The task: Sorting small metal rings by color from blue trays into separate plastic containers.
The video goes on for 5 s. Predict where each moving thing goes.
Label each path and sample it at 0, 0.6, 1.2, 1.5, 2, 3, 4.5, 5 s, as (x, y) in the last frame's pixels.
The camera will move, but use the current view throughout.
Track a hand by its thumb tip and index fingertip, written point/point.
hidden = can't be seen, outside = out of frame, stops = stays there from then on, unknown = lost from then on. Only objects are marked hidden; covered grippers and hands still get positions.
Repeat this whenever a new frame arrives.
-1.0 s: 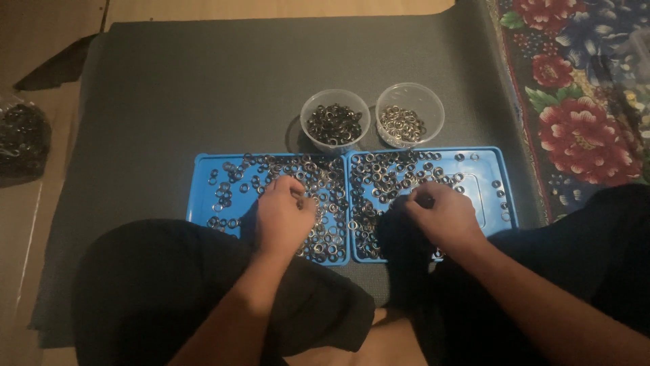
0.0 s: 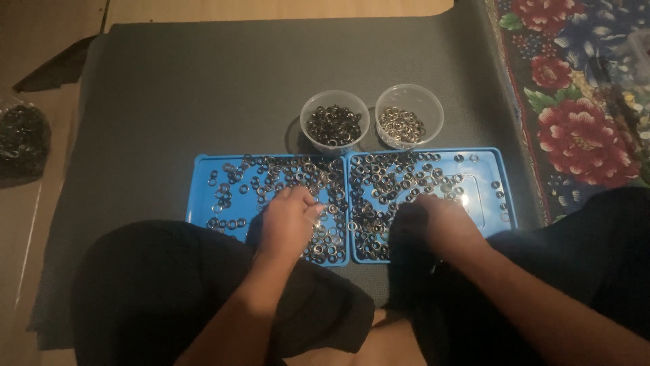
left hand: (322, 212)/(310, 208) (309, 193)/(303, 196) (320, 210)/(315, 207) (317, 214)/(308, 210) (314, 202)/(308, 205) (320, 210)/(309, 212) (311, 206)/(296, 206) (309, 204)/(295, 209)
right hand: (420, 222)/(414, 212) (410, 215)/(408, 202) (411, 223)/(408, 212) (414, 225)/(412, 215) (412, 206)/(419, 205) (404, 226)/(409, 219) (423, 215)/(421, 209) (419, 215)/(420, 207)

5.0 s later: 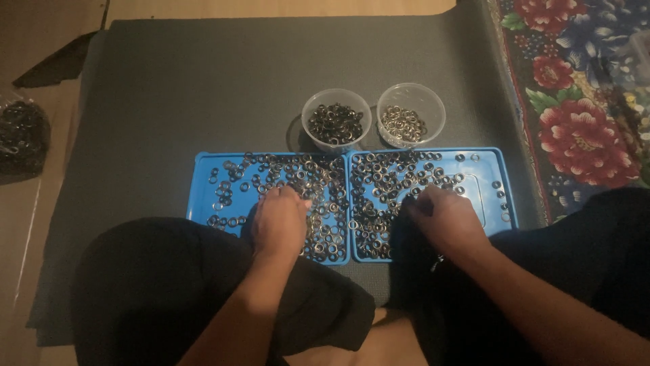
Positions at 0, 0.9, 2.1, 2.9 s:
left hand: (308, 202)/(295, 207) (319, 217)/(312, 215) (323, 212)/(314, 212) (325, 199)/(309, 208)
right hand: (418, 213)/(419, 205) (408, 218)/(412, 211) (408, 223)/(407, 217) (417, 213)/(414, 208)

